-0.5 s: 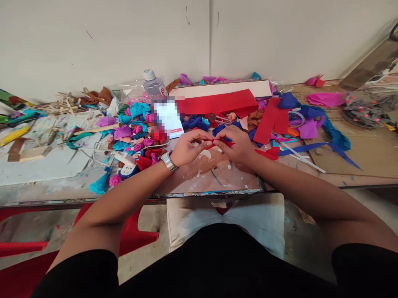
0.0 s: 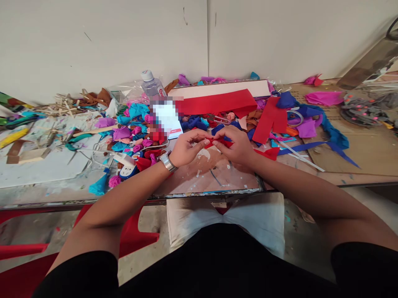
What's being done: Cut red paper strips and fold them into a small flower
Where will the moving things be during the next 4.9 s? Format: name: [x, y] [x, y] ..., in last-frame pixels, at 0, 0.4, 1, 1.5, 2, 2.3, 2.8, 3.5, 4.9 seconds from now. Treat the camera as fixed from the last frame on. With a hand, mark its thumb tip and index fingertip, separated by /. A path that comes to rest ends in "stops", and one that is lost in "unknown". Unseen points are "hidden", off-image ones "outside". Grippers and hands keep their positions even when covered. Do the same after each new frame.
left hand: [211, 143]/[212, 138] [211, 144]/[211, 137] [211, 144]/[214, 130] [212, 148]/[215, 125] [213, 145]/[210, 136] [213, 146]/[213, 140] [209, 138]/[210, 136] [212, 144]/[214, 139] [209, 143]/[218, 134]
right hand: [214, 142]/[216, 141] [213, 143]/[215, 142] [212, 142]/[213, 142] [211, 145]/[208, 139] [213, 143]/[209, 141] [211, 145]/[212, 140] [213, 141]/[212, 139] [213, 142]/[216, 142] [212, 144]/[215, 144]

